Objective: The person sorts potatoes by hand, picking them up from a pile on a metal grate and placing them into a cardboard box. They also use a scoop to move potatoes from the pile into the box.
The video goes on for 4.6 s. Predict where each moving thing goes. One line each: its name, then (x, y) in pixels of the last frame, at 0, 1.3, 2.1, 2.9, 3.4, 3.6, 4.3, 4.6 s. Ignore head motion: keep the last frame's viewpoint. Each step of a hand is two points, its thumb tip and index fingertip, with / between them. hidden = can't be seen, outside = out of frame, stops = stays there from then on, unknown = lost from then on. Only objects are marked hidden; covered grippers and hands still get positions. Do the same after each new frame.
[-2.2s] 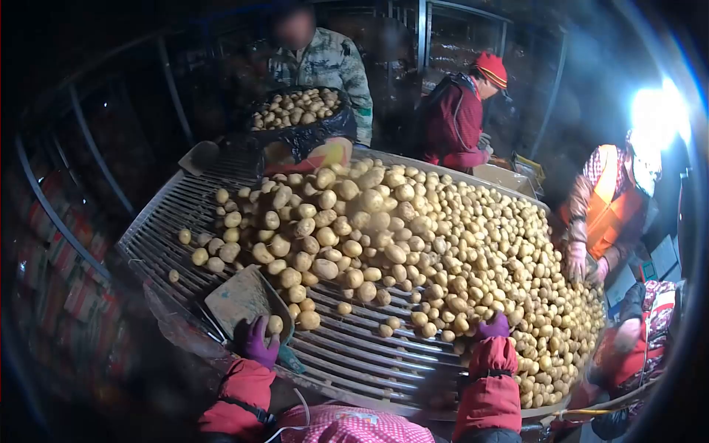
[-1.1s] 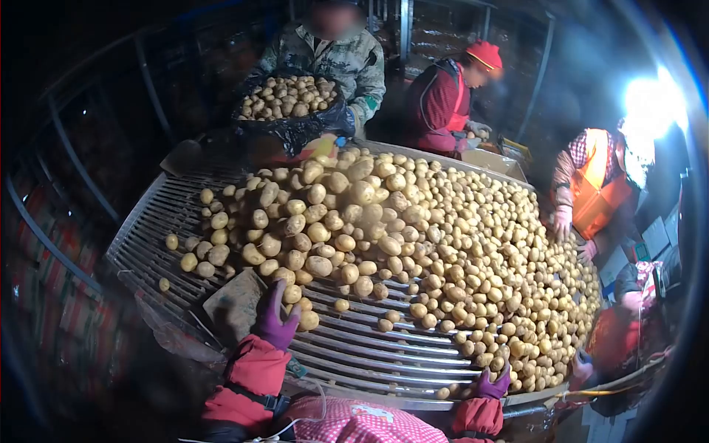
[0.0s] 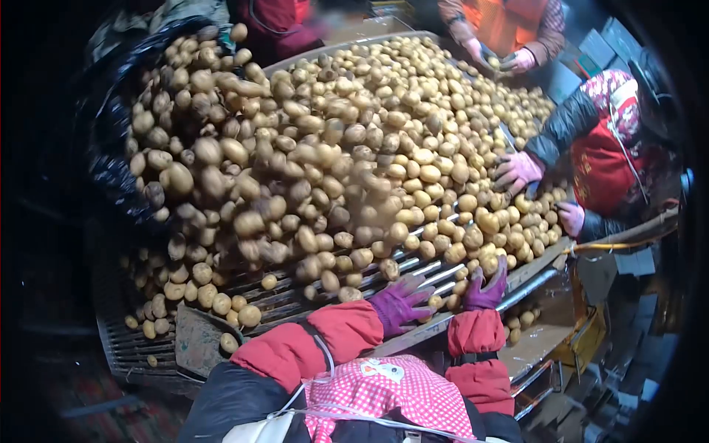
left hand: (414, 330)/(433, 312) (338, 309)/(330, 279) (249, 289)/(219, 268) (237, 177)/(218, 164) (333, 290)/(319, 254) (389, 340)/(406, 320) (364, 311)/(367, 279) (280, 284)/(266, 259)
right hand: (478, 271)/(500, 256) (465, 269)/(487, 252) (466, 269)/(488, 253) (467, 271)/(490, 253) (467, 270)/(488, 255) (468, 267)/(484, 260) (471, 256)/(484, 253) (461, 277)/(473, 261)

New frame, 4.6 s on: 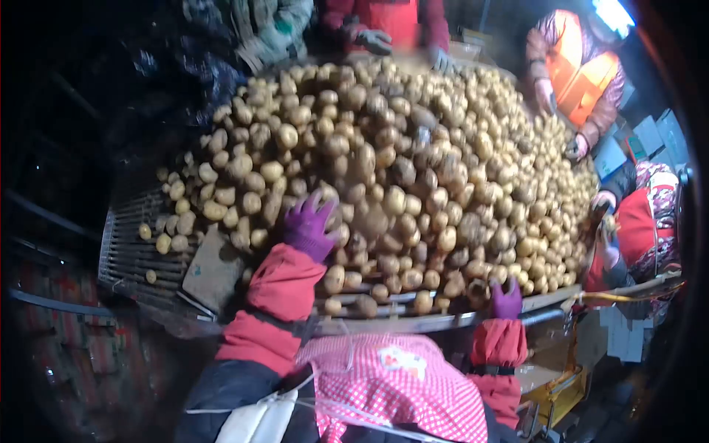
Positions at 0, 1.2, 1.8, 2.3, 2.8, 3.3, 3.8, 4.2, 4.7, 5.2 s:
green scoop: (215, 275) (244, 271) (325, 250) (361, 240) stops
large mud-caked potato: hidden (200, 298) (226, 271) (439, 303) (476, 277) (493, 223) (480, 221) (467, 214) (462, 227) (465, 231)
round yellow potato: (250, 279) (250, 279) (293, 280) (399, 303) stops
small yellow potato: hidden (245, 261) (306, 262) hidden hidden hidden (402, 280) stops
left hand: (338, 230)/(337, 201) (198, 293)/(191, 284) (250, 285)/(215, 254) (430, 311)/(444, 260) (476, 259)/(476, 252) (493, 215)/(487, 208) (467, 215)/(466, 203) (466, 199)/(467, 196) (465, 203)/(461, 203) (465, 237)/(469, 216)
right hand: (492, 280)/(503, 270) (274, 314)/(276, 297) (355, 325)/(348, 307) (451, 301)/(453, 275) (468, 276)/(455, 262) (501, 244)/(479, 226) (499, 222)/(469, 222) (479, 220)/(464, 215) (449, 233)/(452, 229) (441, 244)/(442, 229)

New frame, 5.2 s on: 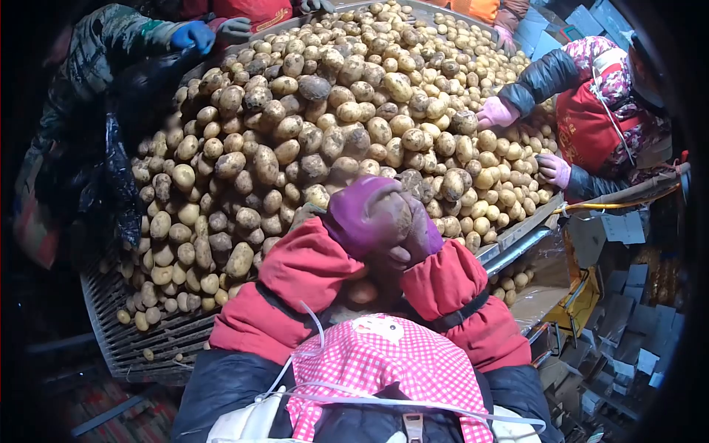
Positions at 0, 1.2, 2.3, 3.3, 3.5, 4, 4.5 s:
green scoop: (310, 216) (310, 216) (310, 216) (310, 216) (310, 216) (335, 246) (408, 137)
large mud-caked potato: (392, 216) (390, 220) (382, 225) (523, 336) (534, 365) hidden hidden
round yellow potato: (361, 292) (361, 292) (361, 292) (361, 292) (361, 292) (365, 292) (433, 185)
small yellow potato: (357, 271) (357, 271) (357, 271) (357, 271) (357, 271) (359, 272) (425, 162)
left hand: (399, 215)/(397, 187) (405, 241)/(394, 194) (367, 202)/(374, 203) (303, 209)/(314, 185) (328, 200)/(333, 173) (242, 265)/(239, 240) (229, 268)/(228, 246)
right hand: (377, 228)/(375, 207) (390, 230)/(396, 200) (375, 228)/(386, 216) (540, 342)/(526, 327) (536, 379)/(532, 359) (409, 325)/(414, 292) (450, 254)/(449, 237)

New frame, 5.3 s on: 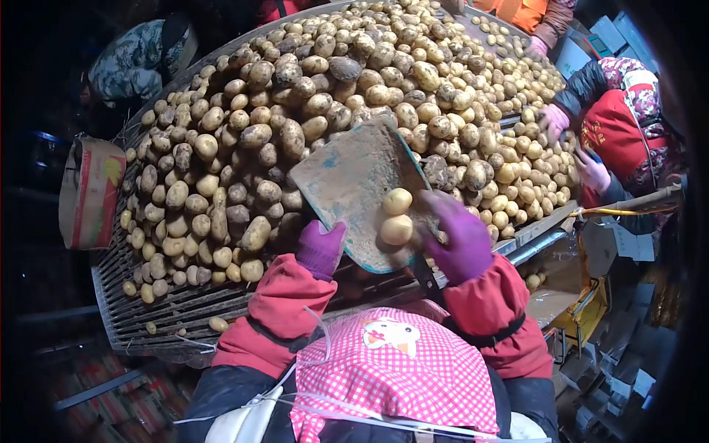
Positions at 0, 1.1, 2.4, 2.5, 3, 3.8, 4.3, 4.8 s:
green scoop: (363, 190) (168, 271) (179, 306) stops
round yellow potato: (397, 230) (428, 259) (413, 267) (393, 278) (372, 298) (388, 278) (400, 263) (396, 272)
small yellow potato: (397, 202) (409, 271) hidden hidden hidden hidden hidden hidden
dirt-speckled potato: hidden hidden (349, 226) (368, 254) (362, 274) hidden hidden hidden
oval muddy potato: hidden hidden hidden hidden hidden (435, 175) (377, 222) (391, 228)
left hand: (342, 223)/(335, 225) (162, 304)/(156, 309) (349, 227)/(351, 198) (362, 254)/(363, 227) (347, 259)/(344, 257) (329, 235)/(329, 213) (386, 242)/(369, 190) (385, 208)/(393, 206)
right hand: (421, 227)/(426, 198) (446, 245)/(421, 242) (420, 244)/(392, 235) (392, 256)/(374, 239) (358, 283)/(343, 275) (436, 205)/(439, 169) (400, 214)/(373, 216) (386, 232)/(373, 227)

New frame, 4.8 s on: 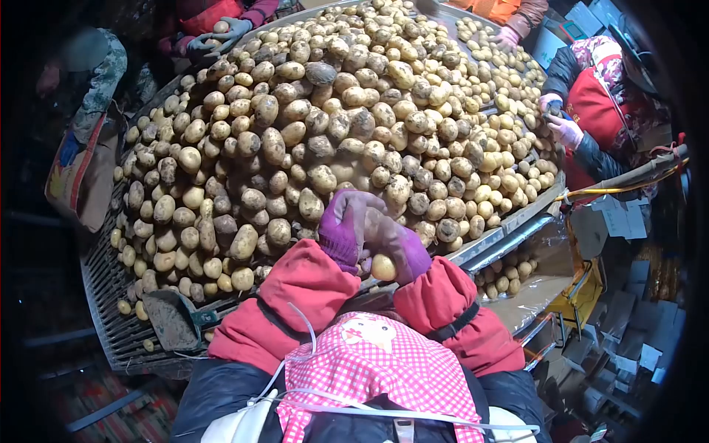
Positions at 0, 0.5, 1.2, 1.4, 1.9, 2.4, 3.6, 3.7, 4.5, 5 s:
round yellow potato: (383, 268) (387, 278) (436, 251) (431, 278) (455, 296) (476, 252) hidden hidden hidden hidden
oval muddy potato: (374, 225) (375, 241) (372, 238) hidden hidden hidden hidden hidden hidden hidden
large pale potato: hidden hidden (424, 214) (416, 245) (449, 261) hidden hidden hidden hidden hidden
smooth yellow potato: hidden hidden hidden hidden hidden hidden hidden hidden (516, 176) (605, 277)
left hand: (366, 205)/(375, 203) (380, 238)/(382, 222) (345, 240)/(341, 214) (414, 267)/(404, 216) (450, 270)/(450, 238) (419, 239)/(421, 215) (321, 198)/(307, 169) (322, 198)/(307, 168) (320, 196)/(310, 166) (322, 191)/(312, 165)
right hand: (369, 229)/(357, 226) (392, 233)/(369, 248) (439, 220)/(421, 197) (445, 242)/(424, 219) (480, 260)/(444, 252) (494, 248)/(480, 234) (482, 201)/(482, 168) (483, 186)/(482, 152) (537, 167)/(516, 159) (595, 267)/(586, 255)

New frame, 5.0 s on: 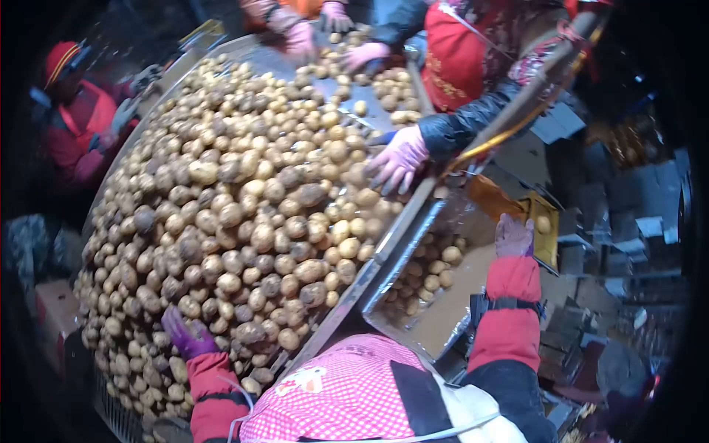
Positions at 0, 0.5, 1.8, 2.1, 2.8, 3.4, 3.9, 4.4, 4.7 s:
pair of speckled potatoes: hidden hidden hidden hidden hidden (266, 186) (331, 233) hidden hidden
small dark potato: hidden hidden hidden hidden hidden hidden hidden (306, 298) (311, 251)
right hand: (525, 222)/(509, 213) (316, 219)/(300, 193) (299, 254)/(284, 232) (284, 236)/(279, 212) (352, 205)/(356, 198) (257, 200)/(253, 183) (329, 215)/(317, 208) (323, 299)/(313, 273) (308, 266)/(302, 231)

